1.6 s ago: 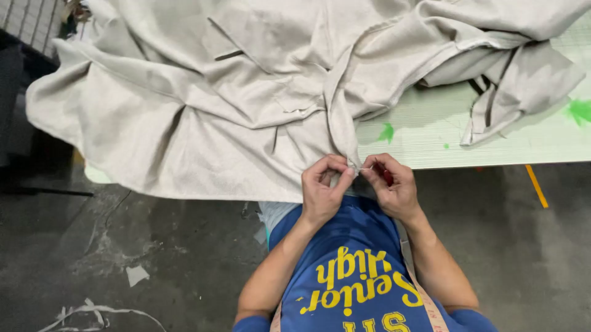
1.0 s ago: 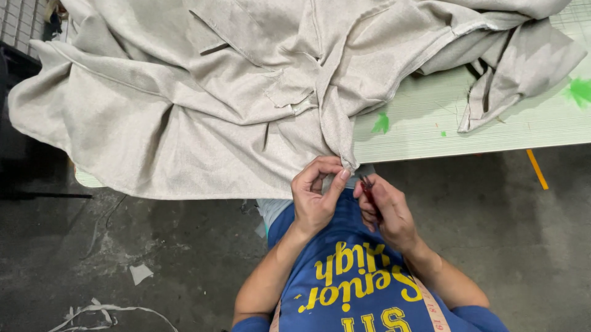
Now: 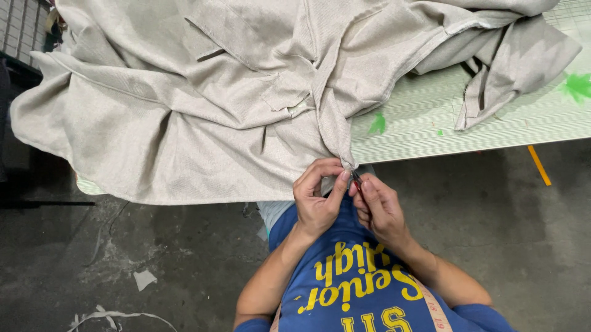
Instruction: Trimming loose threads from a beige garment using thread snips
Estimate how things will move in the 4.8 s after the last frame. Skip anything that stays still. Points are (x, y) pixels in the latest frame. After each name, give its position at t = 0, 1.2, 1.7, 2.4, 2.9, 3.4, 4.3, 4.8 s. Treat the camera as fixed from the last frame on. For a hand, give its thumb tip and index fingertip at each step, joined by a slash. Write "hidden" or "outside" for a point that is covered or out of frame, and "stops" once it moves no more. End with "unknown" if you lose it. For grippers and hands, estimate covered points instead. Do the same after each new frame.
red thread snips: (358, 183) (366, 179) (377, 173) (362, 187) (362, 187) (366, 189) (360, 187) (358, 184)
right hand: (366, 181)/(349, 192) (350, 177)/(349, 173) (362, 171)/(361, 169) (370, 182)/(351, 194) (369, 180)/(351, 193) (374, 183)/(355, 195) (369, 182)/(350, 195) (366, 179)/(353, 195)

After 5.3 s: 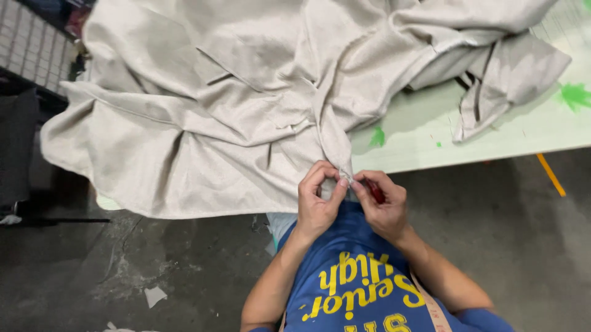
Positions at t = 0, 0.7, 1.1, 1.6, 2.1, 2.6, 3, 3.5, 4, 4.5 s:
beige garment: (292, 101) (281, 102) (275, 106) (284, 104) (287, 106) stops
red thread snips: (376, 191) (370, 183) (362, 177) (380, 172) (354, 198) (354, 198) (354, 197) (355, 197) (353, 192) (356, 197)
left hand: (346, 177)/(339, 183) (335, 181)/(328, 186) (331, 181)/(325, 180) (332, 176)/(332, 175) (333, 180)/(335, 177) (334, 178)/(335, 176) stops
right hand: (351, 183)/(353, 178) (349, 177)/(348, 177) (343, 174)/(342, 172) (368, 178)/(363, 175) (362, 194)/(344, 203) (363, 194)/(345, 203) (363, 194)/(345, 203) (362, 193)/(347, 204) (359, 191)/(348, 203) (364, 195)/(348, 206)

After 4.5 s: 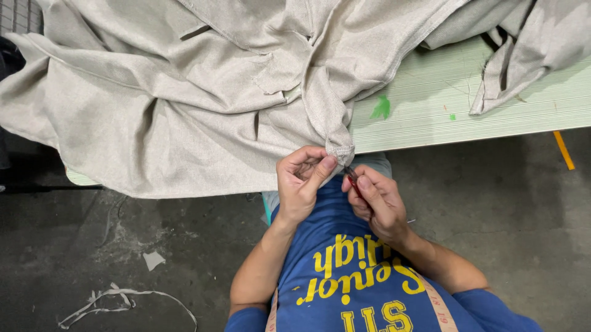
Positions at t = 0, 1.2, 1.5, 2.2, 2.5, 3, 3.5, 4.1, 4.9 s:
red thread snips: (352, 179) (369, 163) (371, 156) (346, 179) (346, 179) (347, 177) (350, 179) (346, 176) (347, 183)
right hand: (361, 178)/(343, 189) (347, 157)/(351, 148) (342, 153)/(348, 150) (358, 177)/(336, 185) (358, 177)/(337, 185) stops

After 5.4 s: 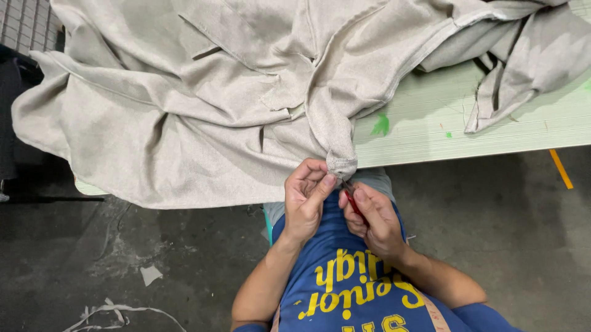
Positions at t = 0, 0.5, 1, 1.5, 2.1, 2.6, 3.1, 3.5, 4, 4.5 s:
red thread snips: (352, 199) (350, 192) (361, 194) (372, 167) (373, 170) (348, 190) (345, 186) (343, 182) (367, 174) (370, 176)
left hand: (331, 176)/(330, 172) (332, 174)/(329, 170) (331, 171)/(328, 169) (339, 167)/(330, 168) (330, 175)/(328, 173) (328, 172)/(327, 167) (327, 170)/(326, 168) (331, 173)/(329, 169) (328, 170)/(331, 174) (329, 179)/(325, 182)
right hand: (359, 190)/(339, 204) (358, 189)/(343, 202) (368, 193)/(350, 197) (347, 162)/(348, 165) (351, 160)/(350, 164) (356, 188)/(338, 199) (355, 185)/(334, 195) (351, 183)/(336, 195) (344, 171)/(343, 168) (347, 169)/(348, 171)

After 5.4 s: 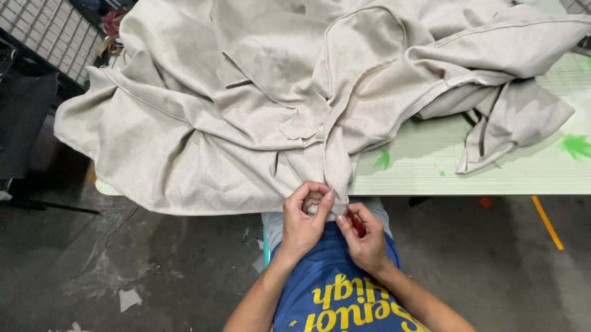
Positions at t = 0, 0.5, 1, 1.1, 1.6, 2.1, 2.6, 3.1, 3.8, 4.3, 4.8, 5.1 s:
beige garment: (303, 114) (302, 116) (305, 118) (306, 117) (306, 119) (304, 118) (301, 116) (297, 111) (306, 110) (313, 111) (308, 126) (301, 125)
red thread snips: (356, 223) (357, 220) (357, 221) (356, 220) (367, 212) (391, 205) (368, 165) (437, 233) (395, 151) (476, 216) (394, 186) (355, 165)
left hand: (332, 193)/(330, 191) (341, 204)/(340, 202) (343, 206)/(342, 202) (345, 206)/(344, 202) (344, 199)/(344, 198) (347, 209)/(343, 201) (307, 218)/(317, 210) (311, 245)/(310, 232) (264, 136)/(238, 122) (306, 125)/(289, 101) (252, 140)/(241, 123) (196, 157)/(186, 141)
right hand: (341, 218)/(340, 219) (363, 209)/(347, 224) (362, 210)/(346, 224) (362, 210)/(346, 225) (350, 205)/(350, 207) (377, 194)/(373, 195) (373, 168)/(360, 153) (430, 240)/(424, 224) (393, 155)/(395, 135) (468, 217)/(479, 219) (385, 190)/(384, 174) (359, 172)/(353, 159)

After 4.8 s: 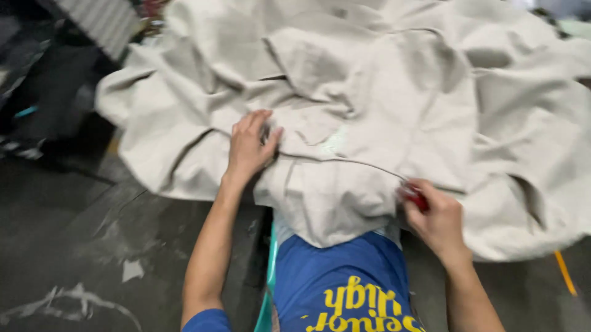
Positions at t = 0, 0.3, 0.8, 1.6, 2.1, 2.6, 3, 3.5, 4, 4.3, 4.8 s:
beige garment: (337, 124) (330, 123) (333, 114) (341, 107) (330, 108) (334, 122) (331, 122) (324, 128) (328, 122) (330, 132) (328, 126)
red thread snips: (415, 196) (376, 171) (405, 183) (472, 186) (500, 178) (502, 183) (395, 239) (360, 243) (385, 243) (387, 250) (379, 254)
left hand: (280, 131)/(272, 113) (222, 140)/(215, 124) (328, 167)/(332, 147) (325, 158)/(320, 157) (318, 156)/(315, 157) (296, 181)/(292, 175) (295, 229)/(295, 221) (321, 251)/(323, 226) (327, 242)/(329, 223) (335, 234)/(327, 209) (343, 244)/(334, 219)
right hand: (405, 199)/(407, 183) (379, 178)/(376, 164) (402, 188)/(403, 175) (462, 186)/(485, 153) (500, 194)/(498, 163) (493, 173)/(501, 163) (377, 232)/(378, 226) (338, 258)/(352, 238) (374, 233)/(372, 231) (371, 236)/(376, 227) (361, 242)/(365, 233)

